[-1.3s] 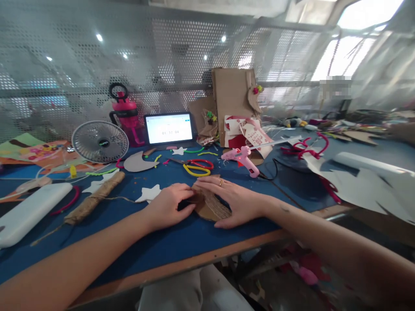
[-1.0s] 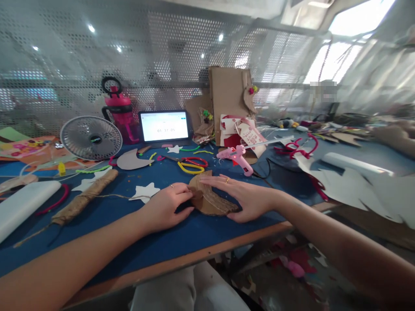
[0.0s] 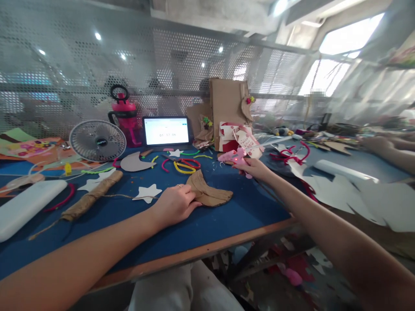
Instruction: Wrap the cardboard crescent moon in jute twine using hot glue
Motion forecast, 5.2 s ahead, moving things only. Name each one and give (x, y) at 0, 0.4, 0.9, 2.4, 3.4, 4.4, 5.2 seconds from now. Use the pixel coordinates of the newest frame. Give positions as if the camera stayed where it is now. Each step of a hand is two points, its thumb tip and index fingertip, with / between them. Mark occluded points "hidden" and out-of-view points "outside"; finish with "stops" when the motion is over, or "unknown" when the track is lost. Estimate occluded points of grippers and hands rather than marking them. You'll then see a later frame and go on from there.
pink hot glue gun: (235, 160) (239, 175) (228, 183) (232, 183) (248, 187) (253, 188) (261, 171)
right hand: (233, 166)/(240, 172) (243, 188)/(251, 190) (231, 195)/(253, 196) (236, 194)/(258, 198) (251, 197)/(275, 202) (256, 199)/(284, 205) (261, 183)/(268, 188)

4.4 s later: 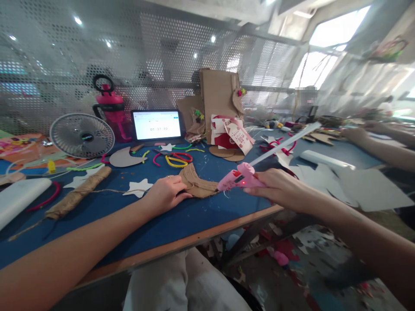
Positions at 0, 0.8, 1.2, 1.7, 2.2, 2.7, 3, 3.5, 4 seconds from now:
twine-covered cardboard crescent moon: (196, 185) (198, 184) (198, 185) (198, 185) (191, 196) (185, 201) (188, 196) stops
pink hot glue gun: (239, 177) (247, 161) (226, 153) stops
left hand: (191, 194)/(187, 191) (191, 194)/(186, 191) (190, 194)/(187, 192) (190, 194)/(187, 191) (177, 189)/(185, 190) (172, 194)/(179, 195) (169, 199)/(178, 198) (166, 201)/(172, 202) (167, 203)/(172, 203)
right hand: (243, 188)/(269, 192) (248, 172)/(255, 178) (224, 161)/(231, 165) (238, 169)/(241, 167) (207, 215)/(201, 213) (192, 207)/(185, 177) (192, 205)/(192, 174) (193, 201)/(186, 187) (192, 202)/(187, 191)

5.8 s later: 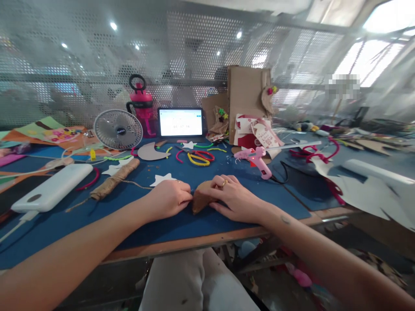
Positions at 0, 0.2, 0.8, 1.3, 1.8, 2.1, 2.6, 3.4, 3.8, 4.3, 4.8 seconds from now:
twine-covered cardboard crescent moon: (203, 195) (208, 194) (210, 192) (210, 193) (209, 192) (208, 193) (209, 193) (210, 192) (210, 204) (211, 202) (216, 204)
jute twine spool: (115, 179) (115, 179) (115, 179) (115, 179) (115, 179) (115, 179) (115, 179) (115, 179) (125, 181) (141, 186) (141, 186)
left hand: (190, 200)/(190, 204) (190, 199)/(191, 203) (191, 199)/(192, 202) (206, 217)/(205, 193) (205, 219)/(204, 194) (205, 219)/(204, 196) (202, 212)/(197, 200) (202, 213)/(197, 186) (202, 228)/(207, 198) (201, 240)/(209, 196) (206, 245)/(212, 201)
right hand: (213, 201)/(198, 191) (217, 201)/(206, 183) (219, 199)/(214, 180) (217, 201)/(212, 180) (219, 199)/(206, 189) (217, 200)/(208, 190) (218, 199)/(212, 183) (220, 196)/(213, 174) (220, 200)/(196, 177) (244, 176)/(241, 173) (247, 165)/(256, 167)

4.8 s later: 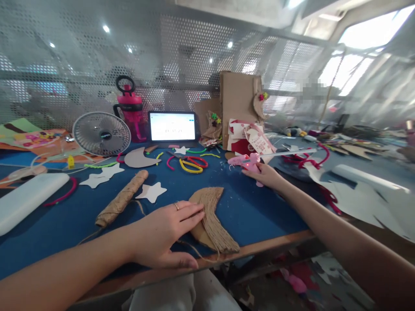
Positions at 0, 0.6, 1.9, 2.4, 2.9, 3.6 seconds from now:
pink hot glue gun: (247, 162) (238, 168) hidden hidden (227, 168) (227, 165)
left hand: (197, 273)/(205, 215) (199, 269)/(206, 217) (196, 261)/(207, 218) stops
right hand: (241, 172)/(250, 174) (240, 179)/(238, 181) unknown

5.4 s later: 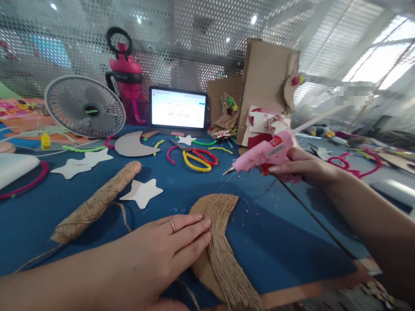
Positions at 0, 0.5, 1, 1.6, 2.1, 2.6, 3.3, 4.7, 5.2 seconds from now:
twine-covered cardboard crescent moon: (217, 245) (217, 246) (217, 246) (216, 247) (216, 248) (218, 248) (211, 263) (187, 250) (185, 191)
pink hot glue gun: (266, 154) (246, 173) (239, 174) (231, 175) (263, 152) (261, 167) (281, 177) stops
left hand: outside/(212, 241) outside/(212, 241) outside/(212, 242) outside/(211, 243) outside/(212, 240) outside/(210, 240) (167, 273)/(166, 249) (171, 186)/(157, 207) (169, 188)/(169, 176)
right hand: (267, 170)/(263, 173) (254, 187)/(248, 184) unknown

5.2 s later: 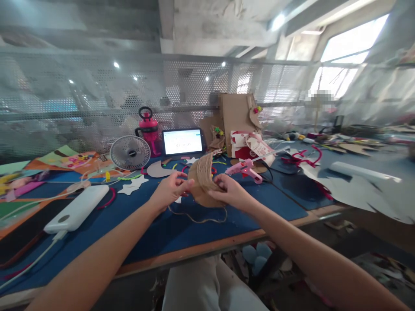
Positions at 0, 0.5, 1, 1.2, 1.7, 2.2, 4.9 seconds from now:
twine-covered cardboard crescent moon: (203, 180) (167, 156) (163, 152) (158, 149) (148, 144) (162, 151) (163, 151)
scissors with red and yellow handles: (202, 171) (201, 172) (208, 166) (212, 161) (212, 180) (209, 180) (208, 182)
left hand: (196, 180)/(192, 180) (178, 168)/(175, 166) (165, 160)/(160, 157) (158, 157)/(155, 155) (148, 151)/(145, 150) (161, 158)/(158, 154) (161, 158)/(158, 154)
right hand: (207, 193)/(211, 186) (201, 169)/(202, 165) (207, 171)/(208, 169) (203, 168)/(202, 169) (208, 188)/(204, 187) (205, 184)/(201, 191) (200, 188)/(196, 185)

